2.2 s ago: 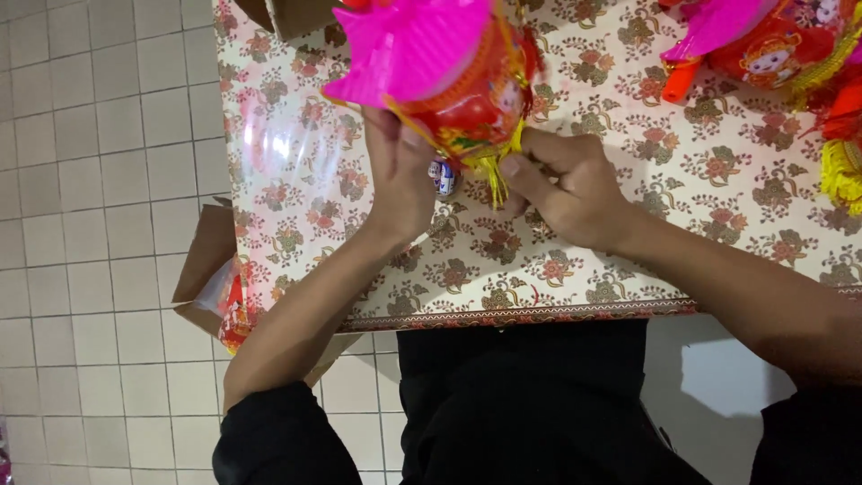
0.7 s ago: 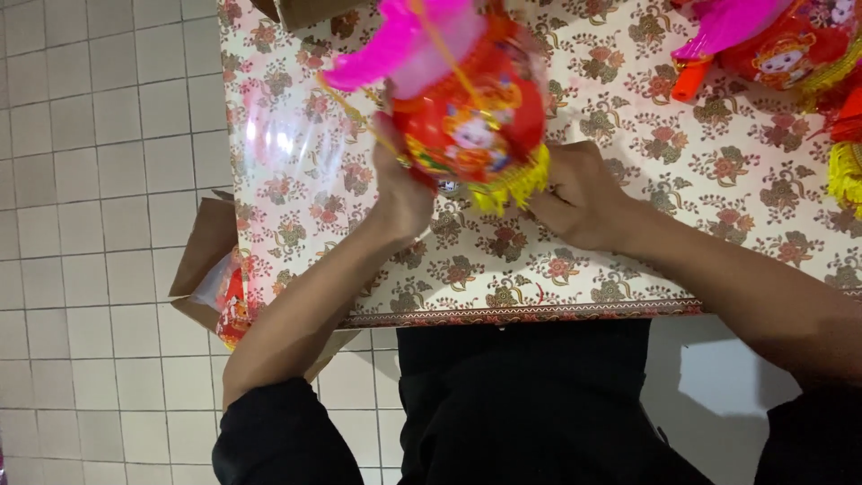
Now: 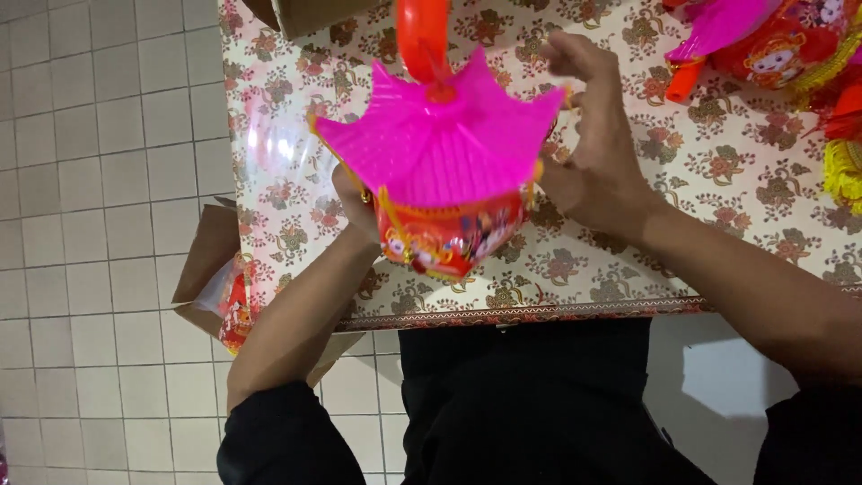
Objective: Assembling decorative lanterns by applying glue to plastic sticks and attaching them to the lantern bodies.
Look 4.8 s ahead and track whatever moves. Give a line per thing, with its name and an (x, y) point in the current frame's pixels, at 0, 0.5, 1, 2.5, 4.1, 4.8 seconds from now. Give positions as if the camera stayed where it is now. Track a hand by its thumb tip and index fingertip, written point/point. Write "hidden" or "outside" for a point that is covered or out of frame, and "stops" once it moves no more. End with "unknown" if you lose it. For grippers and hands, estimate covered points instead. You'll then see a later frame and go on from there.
red lantern with pink roof and yellow fringe: (444, 182) (465, 249) (430, 166) (496, 63) outside outside
left hand: (353, 177)/(387, 160) (360, 138)/(399, 120) (353, 138)/(385, 121) (454, 116)/(457, 31) outside outside
right hand: (512, 165)/(557, 41) (500, 177)/(512, 62) (589, 82)/(550, 70) (572, 88)/(582, 10) outside outside

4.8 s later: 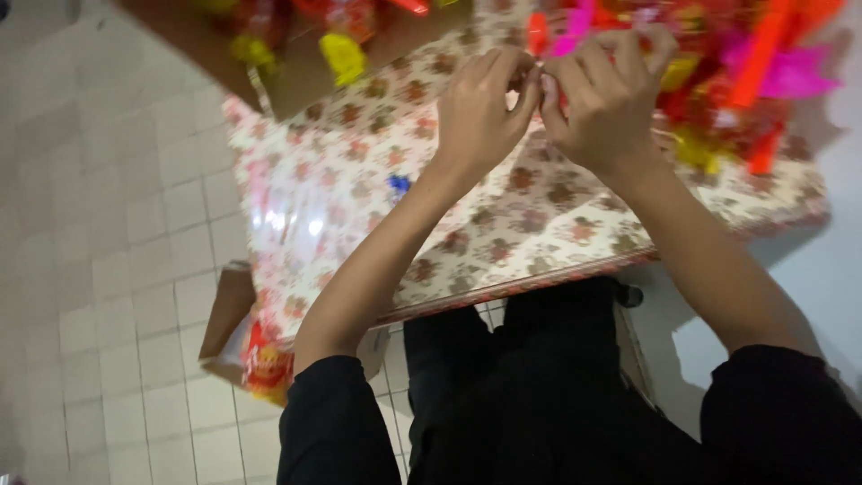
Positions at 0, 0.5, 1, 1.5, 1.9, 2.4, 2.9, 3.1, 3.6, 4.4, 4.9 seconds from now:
red lantern with pink roof and yellow fringe: (347, 16) (347, 16) (364, 68) (356, 102) (319, 114) (266, 124) (276, 136) (280, 127) (266, 140) (319, 187) (319, 187)
orange plastic handle stick: hidden hidden hidden hidden hidden (377, 97) (371, 191) (389, 157) (450, 122) (461, 171) (461, 174)
orange plastic handle stick: (405, 18) (405, 18) (414, 49) (430, 61) (439, 73) (443, 72) (438, 102) (439, 95) stops
left hand: (532, 73)/(529, 74) (396, 68)/(333, 21) (385, 87)/(345, 45) (375, 132)/(343, 86) (334, 141)/(293, 92) (237, 148)/(249, 114) (246, 152)/(271, 149) (250, 145)/(274, 127) (237, 139)/(261, 114) (422, 169)/(414, 145) (444, 183)/(435, 171)
right hand: (554, 68)/(559, 68) (446, 43)/outside (435, 75)/(463, 72) (423, 77)/(440, 51) (433, 87)/(441, 71) (443, 92)/(447, 89) (419, 118)/(415, 82) (408, 169)/(386, 148) (469, 119)/(452, 121) (455, 178)/(455, 166) (460, 184)/(463, 170)

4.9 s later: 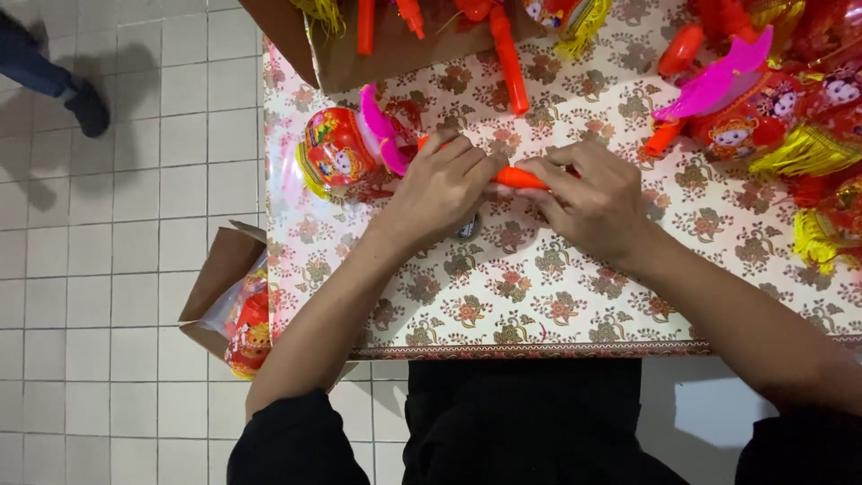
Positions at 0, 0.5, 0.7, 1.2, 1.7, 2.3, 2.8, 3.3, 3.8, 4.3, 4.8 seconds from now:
orange plastic handle stick: (528, 178) (537, 164) (537, 167) (535, 169) (534, 169) (533, 171) (523, 184) (551, 160) (535, 177) (487, 152) (465, 132)
left hand: (508, 187)/(495, 167) (509, 175)/(496, 151) (507, 175)/(497, 150) (503, 177)/(495, 151) (503, 180)/(489, 158) (490, 173)/(476, 173) (496, 175)/(479, 177) (468, 138)/(451, 143) (528, 199)/(530, 140) (491, 157)/(495, 130) (471, 148)/(471, 127)
right hand: (522, 188)/(527, 170) (529, 171)/(538, 153) (533, 179)/(538, 156) (527, 180)/(534, 155) (522, 180)/(526, 157) (514, 184)/(519, 160) (522, 193)/(524, 173) (539, 165)/(544, 148) (523, 175)/(526, 155) (520, 204)/(557, 144) (464, 231)/(453, 181)

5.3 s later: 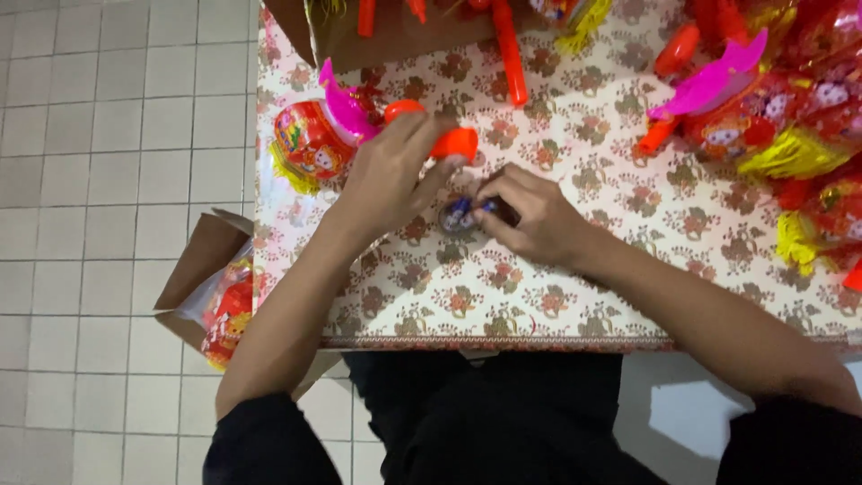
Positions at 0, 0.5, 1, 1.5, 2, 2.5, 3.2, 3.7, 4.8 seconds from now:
orange plastic handle stick: (447, 143) (451, 188) (460, 163) (473, 174) (486, 189) (510, 228) (540, 140) (517, 157) (525, 184)
pair of blue batteries: (469, 210) (473, 217) (500, 184) (513, 176) (522, 189) (514, 231) (521, 122) hidden hidden
left hand: (461, 161)/(455, 129) (457, 206)/(448, 197) (465, 188)/(465, 164) (481, 190)/(489, 161) (492, 197)/(506, 173) (500, 243)/(535, 203) (472, 163)/(473, 141) (477, 171)/(480, 151) (493, 194)/(492, 172)
right hand: (475, 217)/(480, 204) (476, 223)/(476, 204) (510, 184)/(499, 178) (515, 180)/(515, 157) (526, 211)/(540, 201) (493, 232)/(488, 202) (553, 153)/(535, 151) (527, 163)/(518, 144) (514, 185)/(514, 159)

